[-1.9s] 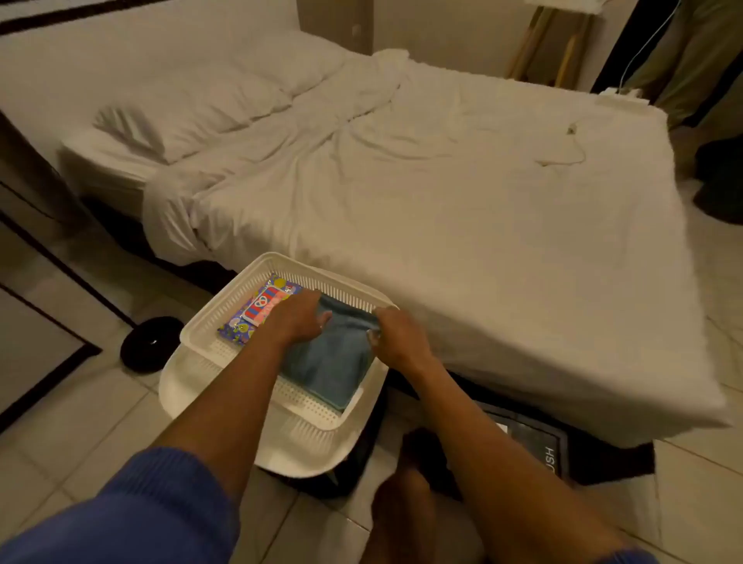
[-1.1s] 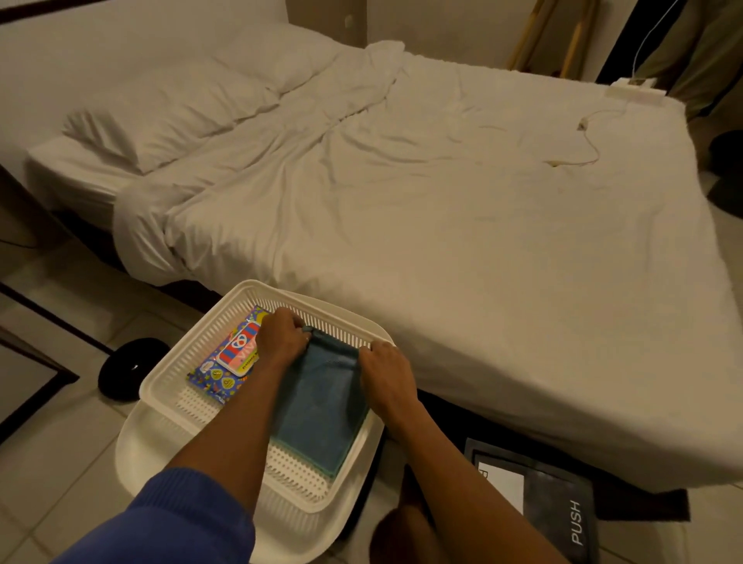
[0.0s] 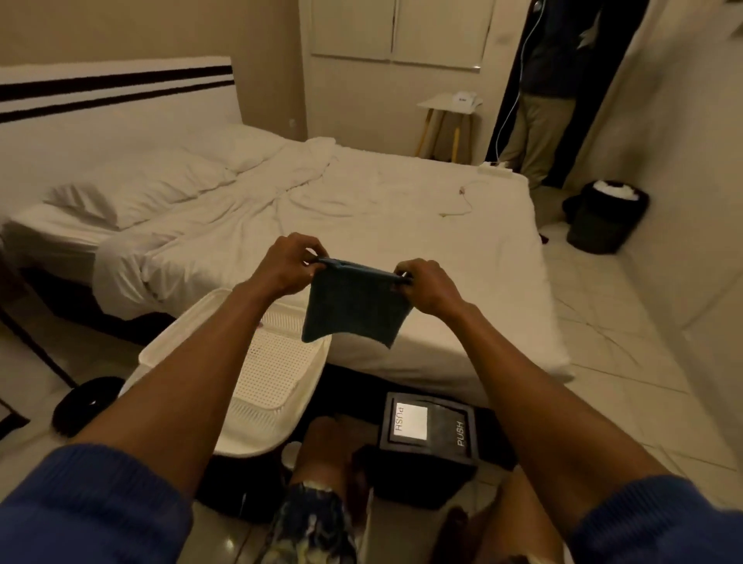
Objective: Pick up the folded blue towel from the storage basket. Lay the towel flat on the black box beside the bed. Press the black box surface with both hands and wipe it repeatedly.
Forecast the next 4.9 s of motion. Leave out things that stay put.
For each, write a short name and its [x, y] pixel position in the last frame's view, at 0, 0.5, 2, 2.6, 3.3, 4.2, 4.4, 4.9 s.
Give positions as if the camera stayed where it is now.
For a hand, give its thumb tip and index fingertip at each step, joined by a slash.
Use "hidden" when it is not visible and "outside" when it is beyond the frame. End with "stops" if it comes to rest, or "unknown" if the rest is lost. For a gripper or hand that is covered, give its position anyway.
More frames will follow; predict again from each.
folded blue towel: [355, 302] [440, 435] [450, 432] [443, 429] [458, 437] stops
left hand: [319, 269]/[323, 264] [402, 408]/[404, 401] [400, 411]/[395, 389] [399, 411]/[394, 390] [418, 411]/[414, 388] stops
right hand: [396, 285]/[394, 282] [477, 422]/[471, 416] [419, 415]/[425, 389] [411, 410]/[415, 387] [439, 421]/[448, 397] [447, 420]/[456, 398] [444, 429]/[453, 406] [445, 427]/[454, 405]

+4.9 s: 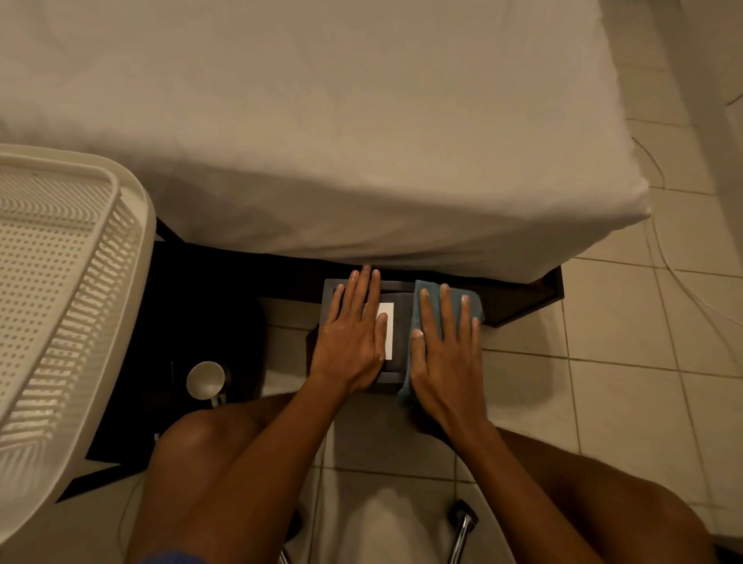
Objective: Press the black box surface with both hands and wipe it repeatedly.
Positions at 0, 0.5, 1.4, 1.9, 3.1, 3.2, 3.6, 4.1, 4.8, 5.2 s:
folded blue towel: [445, 347] [449, 350] [446, 337] [447, 356] [457, 335] [456, 334] [450, 343] stops
left hand: [381, 314]/[370, 273] [381, 313]/[370, 273] [381, 313]/[372, 272] [384, 312]/[374, 270] [386, 311]/[377, 269] [384, 310]/[377, 269] [384, 312]/[376, 271] [385, 310]/[377, 269] [391, 314]/[383, 273] [392, 313]/[385, 272]
right hand: [418, 334]/[432, 294] [428, 335]/[440, 295] [424, 313]/[437, 275] [424, 339]/[446, 301] [439, 307]/[465, 274] [441, 308]/[469, 277] [426, 321]/[446, 285] [431, 303]/[451, 266] [431, 314]/[454, 276] [430, 308]/[454, 272]

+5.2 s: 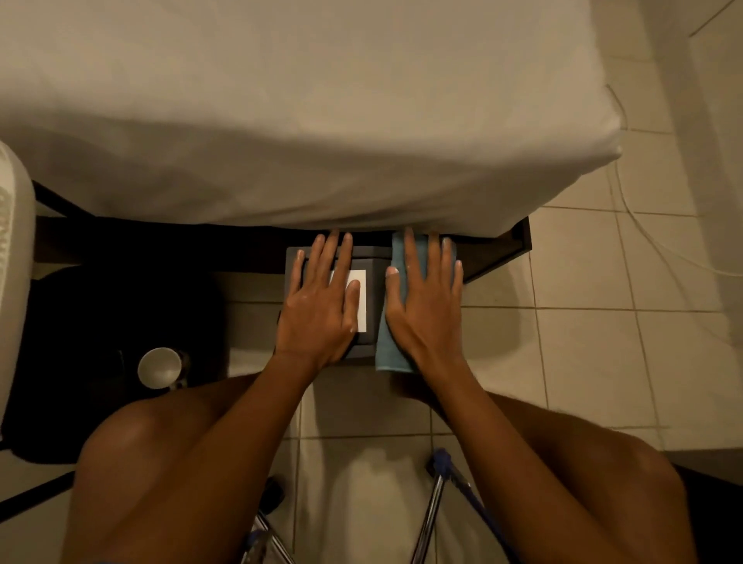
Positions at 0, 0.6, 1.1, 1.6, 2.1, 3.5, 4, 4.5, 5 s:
folded blue towel: [418, 303] [421, 318] [416, 296] [417, 299] [420, 312] [413, 301] [414, 305] [416, 311] [421, 297]
right hand: [394, 272]/[418, 231] [394, 304]/[402, 258] [386, 268]/[398, 221] [383, 275]/[391, 229] [381, 302]/[392, 258] [374, 276]/[382, 233] [373, 289]/[384, 243] [377, 297]/[388, 252] [387, 274]/[397, 231]

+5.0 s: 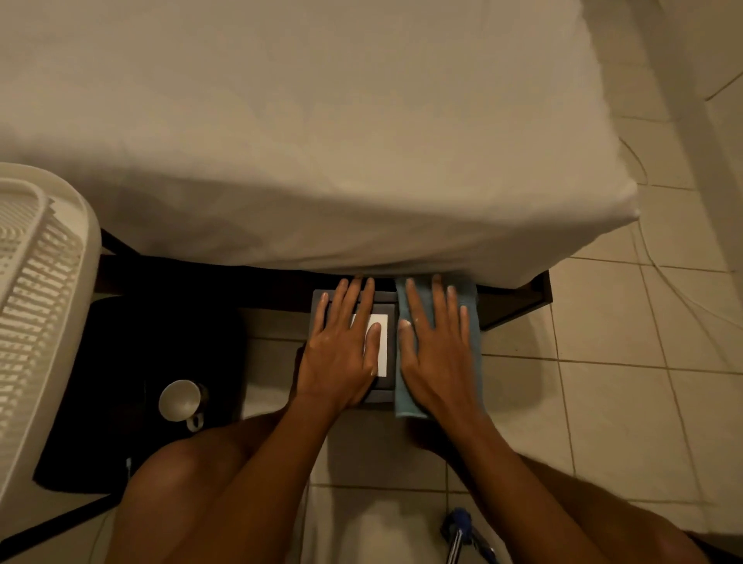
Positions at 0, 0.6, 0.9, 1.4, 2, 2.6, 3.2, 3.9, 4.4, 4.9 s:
folded blue towel: [439, 347] [438, 340] [439, 342] [439, 363] [440, 361] [448, 360] [451, 344] [454, 354] [455, 386] [455, 363]
right hand: [406, 322]/[418, 280] [404, 317]/[411, 276] [405, 319]/[414, 277] [399, 351]/[412, 306] [404, 352]/[420, 307] [430, 348]/[450, 308] [437, 322]/[456, 285] [444, 340]/[458, 300] [448, 385]/[463, 344] [444, 347]/[459, 307]

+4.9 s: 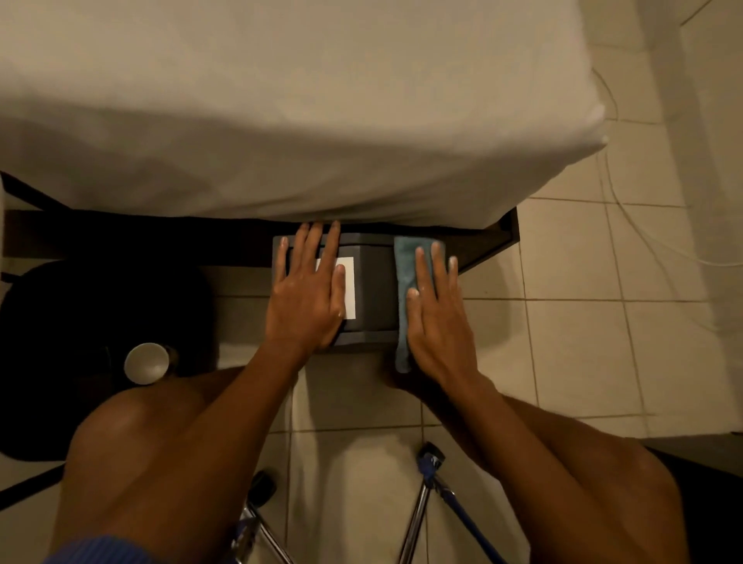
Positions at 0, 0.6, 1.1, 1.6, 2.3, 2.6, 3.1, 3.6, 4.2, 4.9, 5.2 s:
folded blue towel: [424, 305] [422, 308] [419, 289] [423, 287] [404, 290] [402, 290] [402, 292] [399, 294] [404, 304] [405, 296] [405, 295]
right hand: [412, 289]/[427, 249] [408, 304]/[426, 264] [401, 266]/[423, 225] [408, 257]/[427, 221] [393, 261]/[412, 222] [375, 266]/[393, 222] [368, 272]/[376, 226] [359, 271]/[366, 225] [364, 290]/[378, 243] [365, 281]/[376, 235] [367, 277]/[377, 232]

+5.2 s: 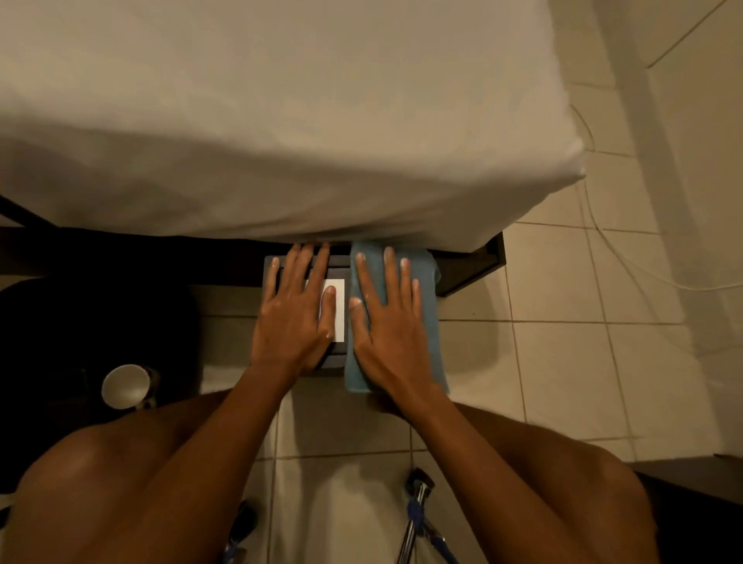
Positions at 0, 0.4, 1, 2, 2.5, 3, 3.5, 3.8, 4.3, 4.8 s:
right hand: [357, 300]/[367, 255] [356, 301]/[366, 254] [359, 304]/[370, 257] [359, 288]/[368, 243] [354, 311]/[363, 265] [357, 281]/[370, 237] [357, 306]/[367, 260] [356, 309]/[366, 263] [353, 294]/[359, 252] [354, 299]/[360, 254]

